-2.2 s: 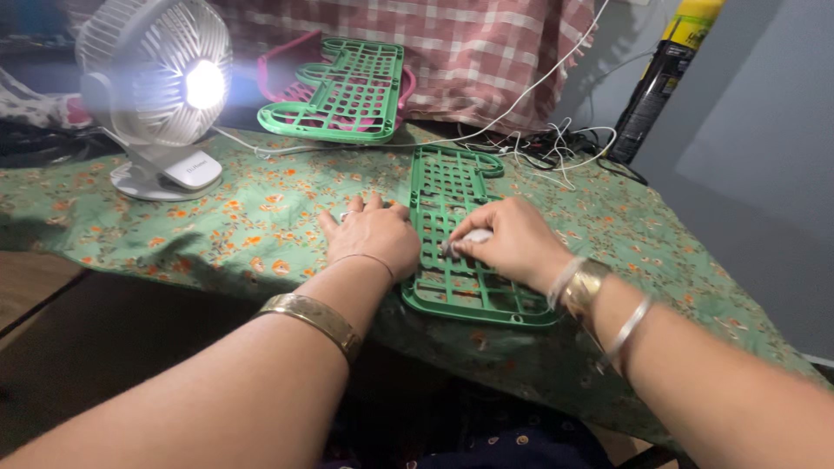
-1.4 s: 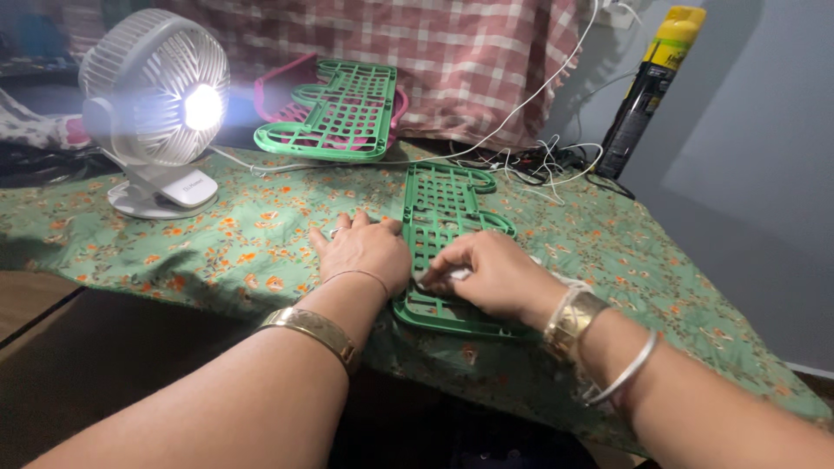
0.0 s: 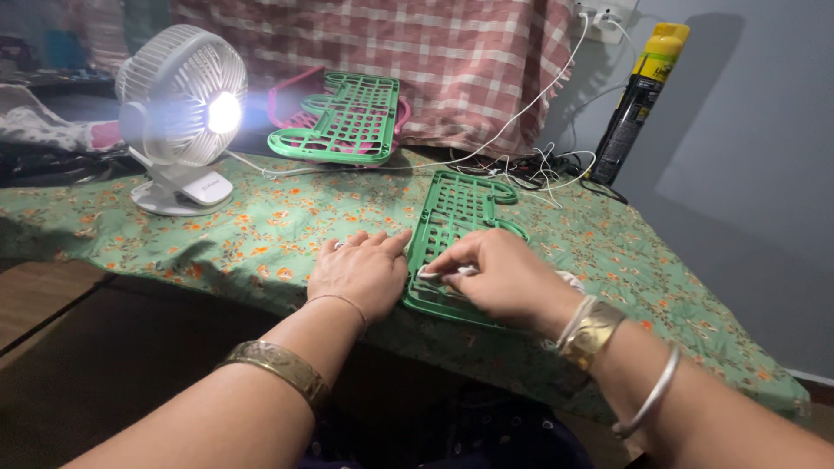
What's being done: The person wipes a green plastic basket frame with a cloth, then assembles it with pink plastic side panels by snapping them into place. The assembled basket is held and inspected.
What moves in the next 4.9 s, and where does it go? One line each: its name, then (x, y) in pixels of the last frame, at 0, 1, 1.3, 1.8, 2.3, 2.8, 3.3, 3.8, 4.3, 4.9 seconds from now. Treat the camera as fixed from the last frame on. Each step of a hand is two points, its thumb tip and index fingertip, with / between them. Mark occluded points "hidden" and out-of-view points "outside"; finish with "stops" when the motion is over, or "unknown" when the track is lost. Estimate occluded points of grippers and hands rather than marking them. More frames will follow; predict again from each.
green plastic lattice frame: (459, 236) (456, 239) (455, 237) (452, 234) (443, 239) (439, 237) (444, 236) stops
white and purple cloth: (463, 272) (553, 284) (524, 293) (531, 289) (513, 280) (518, 290) (515, 274) (517, 278) (533, 296) (532, 295)
left hand: (399, 254)/(406, 229) (401, 258)/(411, 241) (398, 263)/(415, 240) (400, 267)/(417, 244) (410, 267)/(409, 262) (414, 273)/(426, 247) (408, 272)/(424, 246) (406, 274)/(425, 248) (408, 271)/(424, 247) (407, 267)/(426, 245)
right hand: (450, 282)/(433, 273) (545, 263)/(522, 261) (519, 288)/(502, 281) (513, 278)/(514, 279) (490, 274)/(490, 265) (494, 273)/(482, 265) (520, 278)/(502, 273) (504, 274)/(491, 266) (529, 287)/(517, 283) (522, 285)/(515, 280)

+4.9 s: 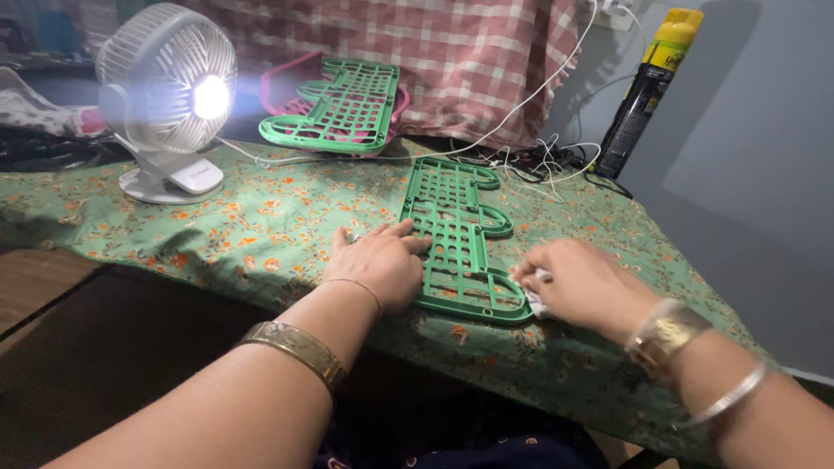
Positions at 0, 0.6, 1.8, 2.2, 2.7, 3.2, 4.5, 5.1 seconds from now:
green plastic lattice frame: (451, 232) (451, 232) (442, 227) (443, 230) (444, 222) (449, 223) (435, 226) (444, 226)
white and purple cloth: (536, 294) (554, 318) (514, 303) (555, 287) (548, 289) (551, 285) (487, 285) (553, 294)
left hand: (407, 262)/(428, 240) (411, 263)/(428, 239) (419, 301)/(388, 261) (420, 310)/(394, 264) (408, 309)/(402, 266) (406, 305)/(392, 272) (424, 301)/(400, 265) (415, 310)/(395, 266)
right hand: (526, 284)/(519, 279) (536, 311)/(526, 301) (518, 310)/(473, 290) (462, 298)/(425, 290) (404, 283)/(406, 269) (410, 286)/(407, 273) (468, 292)/(459, 291) (417, 289)/(408, 281)

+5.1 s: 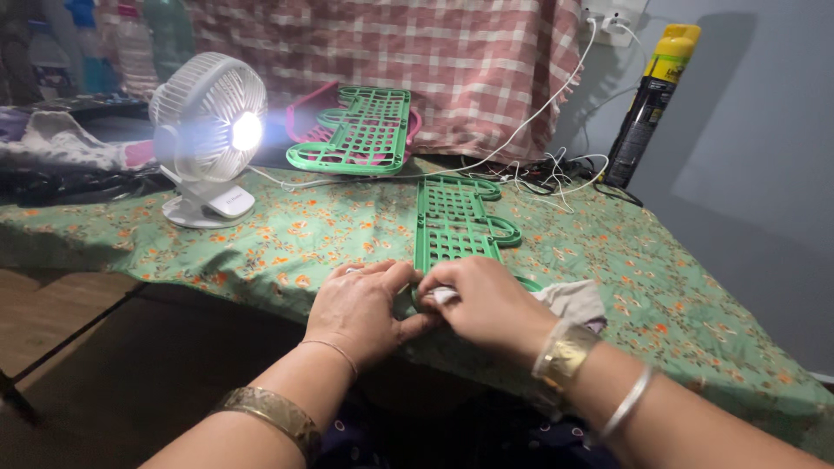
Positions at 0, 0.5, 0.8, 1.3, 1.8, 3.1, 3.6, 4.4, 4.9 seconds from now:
green plastic lattice frame: (457, 241) (452, 241) (451, 238) (452, 242) (452, 239) (466, 236) (482, 242) (464, 240) (545, 266)
green plastic lattice frame: (365, 129) (365, 129) (365, 129) (365, 129) (365, 129) (365, 129) (365, 129) (366, 130) (394, 98)
white and purple cloth: (567, 304) (511, 309) (531, 307) (605, 281) (541, 289) (691, 329) (663, 217) (657, 247) (657, 247)
left hand: (432, 323)/(411, 281) (445, 318)/(414, 282) (447, 312)/(415, 280) (474, 292)/(424, 270) (516, 328)/(469, 263) (508, 322)/(473, 264) (479, 211)/(464, 197) (339, 170)/(332, 166) (358, 161)/(342, 158)
right hand: (434, 302)/(424, 295) (492, 309)/(476, 303) (517, 306)/(504, 296) (616, 249)/(590, 230) (562, 290)/(530, 278) (647, 293)/(646, 275) (664, 237)/(654, 222) (513, 237)/(520, 251) (602, 255)/(597, 260)

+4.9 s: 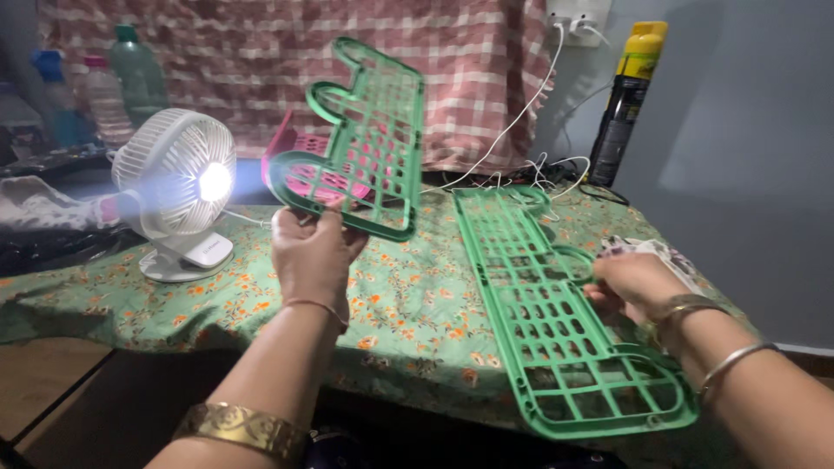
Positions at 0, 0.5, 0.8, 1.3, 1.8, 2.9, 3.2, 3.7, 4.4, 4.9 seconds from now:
green plastic lattice frame: (537, 289) (586, 293) (579, 292) (579, 292) (565, 272) (537, 277) (534, 265) (536, 258) (561, 279) (574, 287)
green plastic lattice frame: (367, 137) (449, 253) (445, 270) (435, 263) (443, 268) (431, 272) (437, 270) (440, 279) (442, 281) (414, 283)
white and purple cloth: (652, 258) (652, 258) (650, 261) (625, 226) (651, 253) stops
left hand: (336, 204)/(320, 201) (406, 280)/(400, 282) (394, 327)/(382, 346) (529, 272)/(515, 235) (514, 236)/(504, 219) (506, 240)/(502, 238) (502, 234)/(496, 228) (464, 244)/(460, 224) (409, 273)/(405, 250) (369, 271)/(358, 254)
right hand: (594, 269)/(590, 274) (634, 276)/(647, 261) (659, 282)/(659, 241) (635, 230)/(635, 216) (505, 206)/(503, 209) (512, 194)/(517, 196) (527, 199)/(518, 193) (533, 261)/(528, 243) (529, 280)/(533, 259) (541, 285)/(547, 264)

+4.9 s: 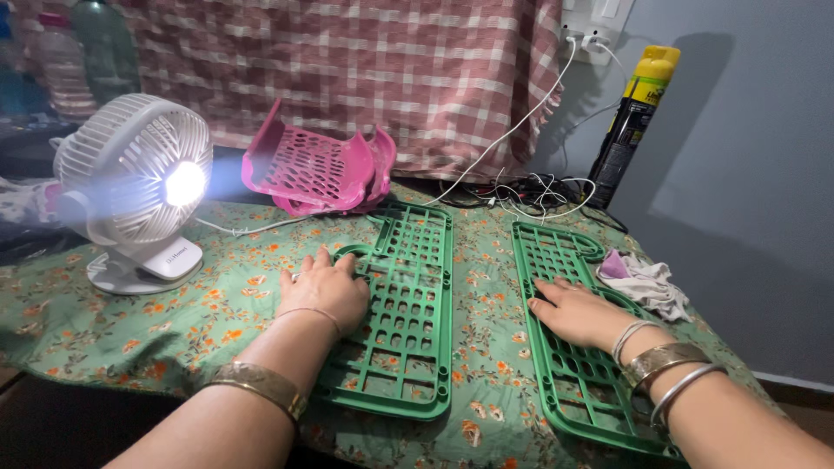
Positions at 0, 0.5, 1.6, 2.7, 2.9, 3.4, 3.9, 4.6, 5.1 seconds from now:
green plastic lattice frame: (573, 313) (574, 307) (608, 409) stops
green plastic lattice frame: (401, 289) (398, 294) (398, 294) (397, 291) (404, 288) (413, 283) (427, 270) (442, 296) (446, 273)
pink perforated plastic panel: (305, 164) (313, 165) (500, 262) (499, 315) (509, 316) (532, 322) (600, 301) (589, 312) (593, 301)
left hand: (356, 278)/(344, 257) (285, 175)/(280, 191) (417, 243)/(404, 271) (360, 276)/(355, 290) (369, 284)/(371, 292) (393, 310)/(389, 318) (369, 308)/(385, 299) (394, 328)/(398, 316) (399, 306)/(399, 292)
right hand: (534, 303)/(541, 280) (537, 302)/(543, 283) (586, 272)/(576, 272) (592, 328)/(616, 311) (554, 399)/(546, 328) (578, 387)/(561, 358) (609, 351)/(620, 346) (595, 358)/(592, 344) (593, 352)/(601, 346)

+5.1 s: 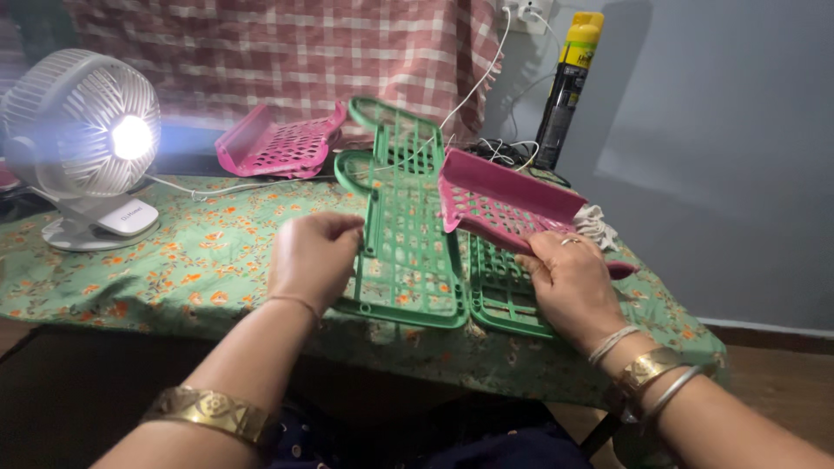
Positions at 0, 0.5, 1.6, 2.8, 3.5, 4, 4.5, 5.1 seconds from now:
green plastic lattice frame: (401, 215) (331, 113) (313, 124) (344, 117) (376, 114) (324, 106) (295, 110) (342, 107)
pink perforated plastic panel: (517, 215) (498, 187) (489, 202) (468, 229) (462, 230) (434, 235) (423, 232) (443, 232)
left hand: (356, 233)/(356, 223) (294, 175)/(288, 165) (319, 216)/(283, 184) (323, 223)/(306, 197) (336, 224)/(334, 199) (313, 213)/(307, 192) (301, 206)/(288, 195) (323, 197)/(308, 194)
right hand: (520, 258)/(527, 253) (493, 237)/(489, 227) (495, 259)/(476, 248) (474, 278)/(464, 257) (465, 277)/(463, 262) (431, 274)/(422, 256) (410, 271)/(402, 258) (433, 275)/(428, 263)

